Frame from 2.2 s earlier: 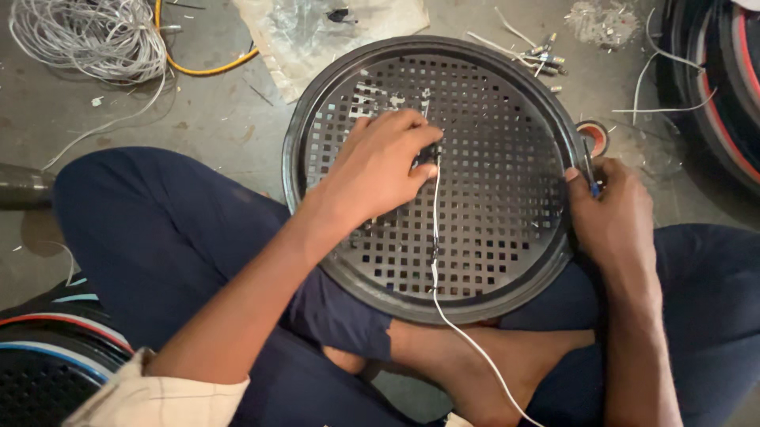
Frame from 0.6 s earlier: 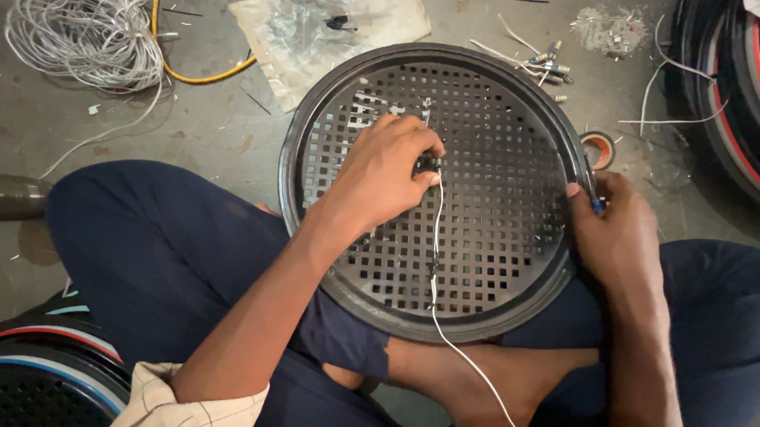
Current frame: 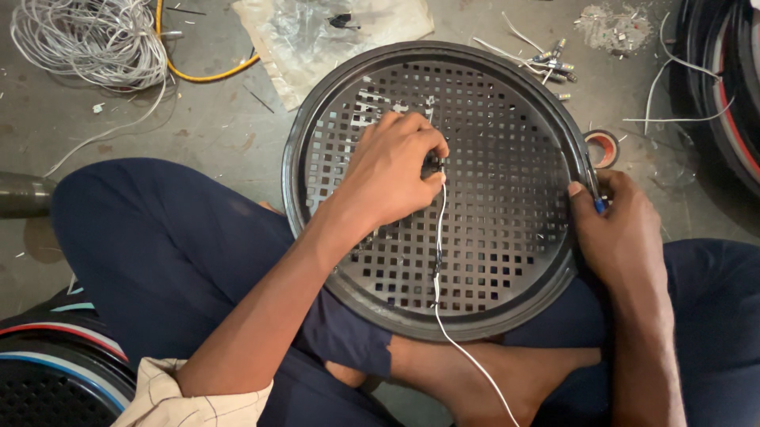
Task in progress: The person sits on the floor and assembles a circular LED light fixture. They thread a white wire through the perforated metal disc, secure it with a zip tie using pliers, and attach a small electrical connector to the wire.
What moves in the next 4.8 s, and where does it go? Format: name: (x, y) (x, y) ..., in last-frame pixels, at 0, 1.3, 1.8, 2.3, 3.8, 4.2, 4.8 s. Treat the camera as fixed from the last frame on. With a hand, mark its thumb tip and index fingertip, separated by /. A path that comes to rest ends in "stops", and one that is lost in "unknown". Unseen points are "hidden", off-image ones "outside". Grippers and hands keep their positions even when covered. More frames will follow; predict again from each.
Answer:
round black perforated grille with red trim and long white wire: (436, 191) (413, 166) (500, 145) (284, 67) outside outside outside
blue-handled snips: (595, 192) (649, 171) (569, 123) (469, 64) hidden hidden hidden
left hand: (441, 180)/(441, 157) (307, 75)/(307, 104) (313, 64)/(319, 110) (331, 89)/(350, 139) (406, 98)/(414, 123) (399, 110)/(405, 133) (399, 108)/(403, 131)
right hand: (576, 185)/(593, 178) (609, 168)/(619, 149) (726, 187)/(686, 126) (433, 52)/(439, 59) outside outside outside

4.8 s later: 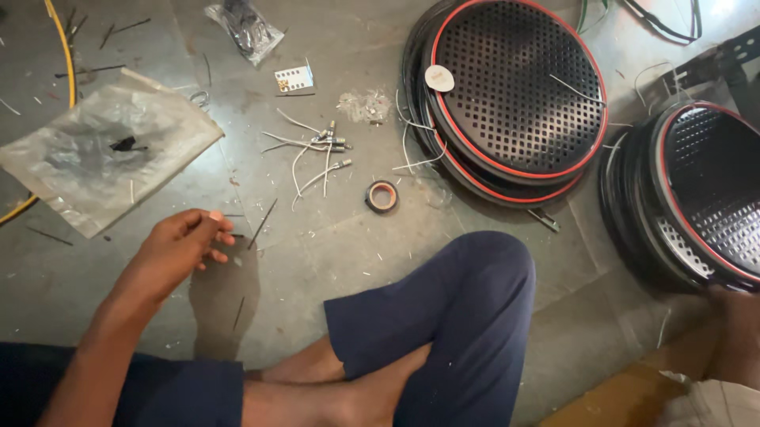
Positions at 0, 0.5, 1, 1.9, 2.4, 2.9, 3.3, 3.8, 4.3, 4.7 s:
round black perforated grille with red trim and long white wire: (715, 192) (630, 181) (630, 181) (630, 181) (630, 181) hidden hidden hidden hidden hidden
round black perforated grille with red trim and short white wire: (518, 87) (518, 87) (497, 85) (502, 81) (527, 48) (505, 103) (307, 305) (225, 385) (209, 383) (201, 386)
small round white cap: (439, 78) (439, 78) (439, 78) (439, 78) (417, 45) (290, 89) stops
left hand: (217, 212)/(230, 228) (215, 213)/(228, 224) (216, 215)/(225, 221) (226, 218)/(227, 231) (221, 218)/(221, 228) (219, 210)/(221, 214) (54, 203)/(149, 193) (137, 232)/(148, 256) (128, 245)/(139, 261) (127, 252)/(131, 255)
right hand: (721, 284)/(716, 289) (666, 202)/(659, 205) (557, 150)/(563, 169) (569, 125)/(585, 138) (598, 86)/(609, 90) (543, 73)/(553, 64) (505, 145)/(502, 124) (398, 194)/(376, 200) (387, 205)/(396, 201) (264, 318)/(289, 311)

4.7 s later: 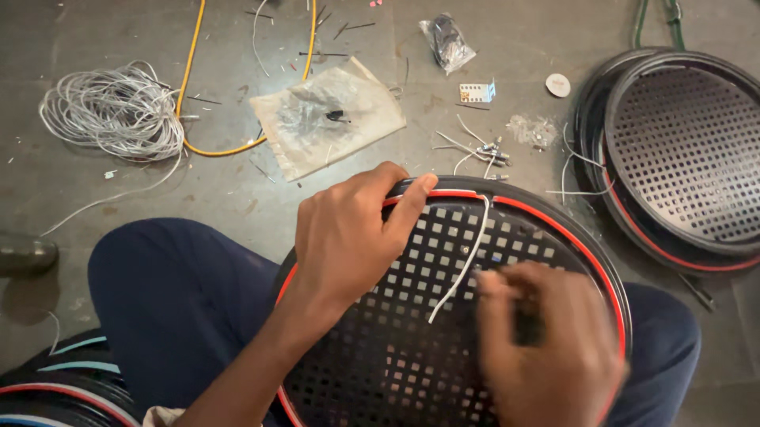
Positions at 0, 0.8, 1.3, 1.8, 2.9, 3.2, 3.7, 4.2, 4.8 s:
round black perforated grille with red trim and short white wire: (451, 314) (434, 323) (430, 326) (432, 322) (428, 311) (475, 304) (464, 251) (308, 250) (325, 269)
blue-handled snips: hidden hidden hidden hidden hidden hidden hidden (503, 300) (517, 277)
left hand: (427, 182)/(404, 189) (419, 180)/(394, 187) (415, 181)/(394, 189) (416, 179)/(393, 187) (469, 235)/(379, 204) (528, 232)/(420, 163) (177, 107)/(333, 163) (142, 259)/(144, 261) (169, 312)/(171, 308)
right hand: (497, 278)/(525, 278) (465, 263)/(487, 266) (474, 248)/(497, 254) (497, 267)/(498, 246) (616, 238)/(629, 220) (653, 279)/(636, 268) (564, 388)/(567, 354) (503, 312)/(503, 300) (531, 261)/(538, 250)

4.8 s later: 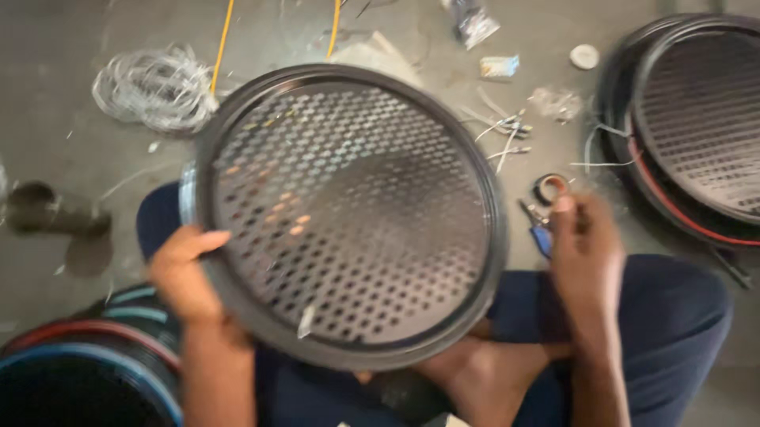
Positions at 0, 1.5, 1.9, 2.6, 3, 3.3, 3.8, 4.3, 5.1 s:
round black perforated grille with red trim and short white wire: (344, 217) (462, 302) (450, 301) (472, 280) (470, 281) (467, 292) (466, 304) (458, 307) (460, 288)
small LED connector with white lead: (513, 151) (513, 151) (513, 151) (513, 151) (530, 144) (578, 166) (466, 321) (460, 310) (455, 293)
left hand: (205, 244)/(207, 240) (343, 282)/(336, 276) (332, 190)/(308, 199) (431, 164)/(415, 169) (431, 165)/(416, 170) (431, 167)/(416, 168) (431, 170)/(415, 171) (455, 224)/(462, 215) (456, 285)/(461, 274)
right hand: (552, 209)/(561, 200) (462, 333)/(477, 333) (448, 339)/(469, 333) (551, 140)/(549, 133) (559, 150)/(551, 136) (622, 179)/(628, 161) (486, 317)/(471, 305) (465, 303)/(471, 284) (471, 270)/(501, 248)

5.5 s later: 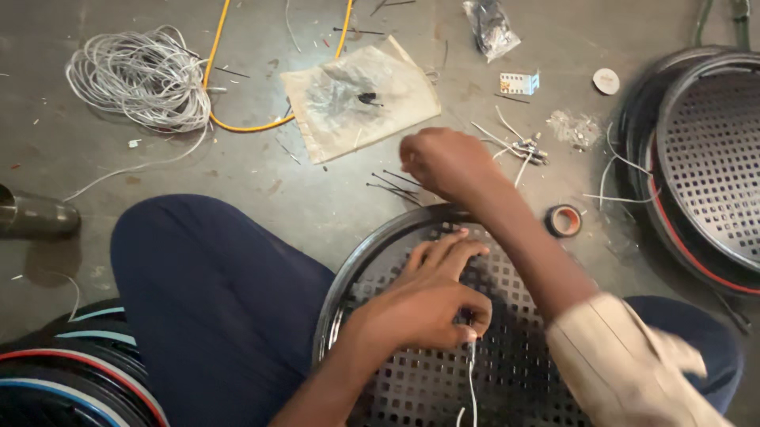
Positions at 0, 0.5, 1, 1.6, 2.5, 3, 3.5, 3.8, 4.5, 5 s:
round black perforated grille with red trim and short white wire: (469, 338) (475, 336) (473, 359) (492, 360) (475, 348) (483, 352) (487, 353) (487, 348) (487, 348) (504, 357)
small LED connector with white lead: (471, 356) (475, 360) (483, 362) (503, 368) (516, 369) stops
black zip tie: (401, 177) (383, 175) (563, 318) (526, 351) (523, 356) (525, 366) (522, 366) (524, 365) (522, 358) (518, 354)
left hand: (466, 344)/(472, 334) (475, 342)/(484, 333) (477, 344)/(483, 335) (492, 346)/(495, 334) (408, 222)/(415, 250) (399, 241)/(412, 262) (404, 256)/(423, 270) (396, 261)/(419, 270) (410, 236)/(424, 246) (434, 226)/(422, 240)
right hand: (407, 169)/(412, 162) (383, 162)/(389, 160) (593, 303)/(608, 287) (563, 358)/(565, 347) (564, 361)/(565, 352) (566, 368)/(567, 360) (565, 370)/(567, 364) (566, 371)/(571, 365) (548, 370)/(552, 364) (542, 367)/(544, 359)

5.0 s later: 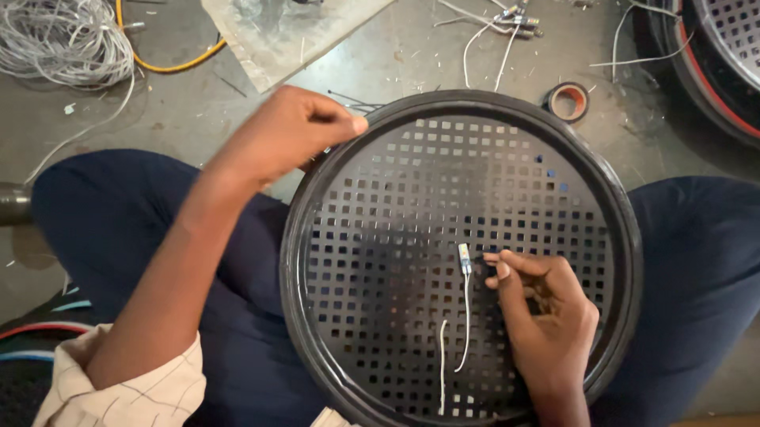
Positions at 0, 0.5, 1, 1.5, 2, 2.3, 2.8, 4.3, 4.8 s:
left hand: (362, 124)/(357, 145) (346, 138)/(349, 150) (345, 135)/(349, 150) (343, 120)/(359, 150) (344, 124)/(350, 149) (346, 128)/(340, 148) (358, 123)/(340, 121) (456, 261)/(453, 251) (456, 261)/(459, 248)
right hand: (505, 268)/(508, 260) (505, 266)/(509, 257) (507, 265)/(511, 256) (507, 263)/(511, 254) (505, 263)/(509, 254) (506, 263)/(510, 254) (506, 262)/(510, 252) (481, 262)/(489, 246) (479, 262)/(485, 249)

